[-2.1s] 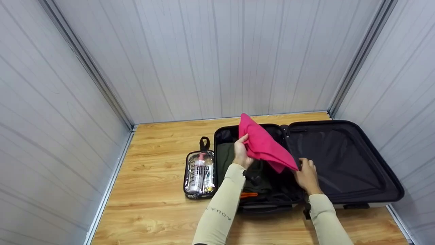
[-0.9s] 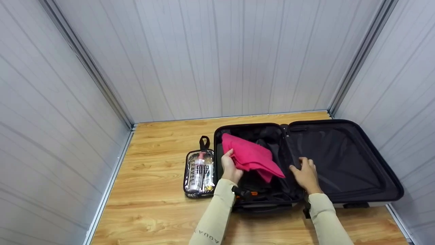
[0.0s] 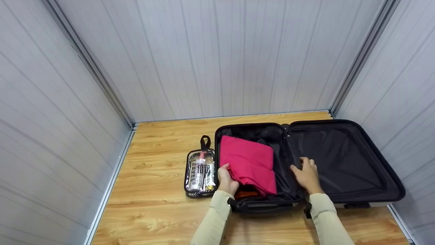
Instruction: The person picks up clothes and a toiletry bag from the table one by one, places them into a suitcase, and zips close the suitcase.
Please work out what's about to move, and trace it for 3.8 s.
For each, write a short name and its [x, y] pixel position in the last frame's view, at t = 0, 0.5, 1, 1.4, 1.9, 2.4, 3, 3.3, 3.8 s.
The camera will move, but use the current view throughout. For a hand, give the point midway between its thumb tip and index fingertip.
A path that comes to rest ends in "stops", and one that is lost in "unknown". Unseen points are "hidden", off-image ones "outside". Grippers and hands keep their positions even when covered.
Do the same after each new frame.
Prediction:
left hand: [229, 164] [228, 169] [227, 170] [233, 168] [237, 174] [240, 179] [242, 179] [240, 178] [227, 164]

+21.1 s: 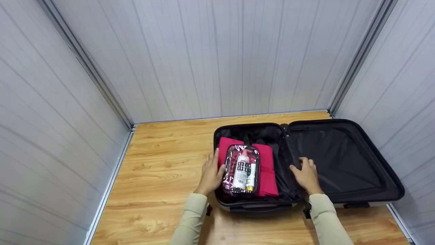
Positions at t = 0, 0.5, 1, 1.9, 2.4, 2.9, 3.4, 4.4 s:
left hand: [219, 156] [216, 163] stops
right hand: [293, 160] [293, 160] [295, 159] [331, 172] [370, 191] [365, 203] [351, 195] [357, 190]

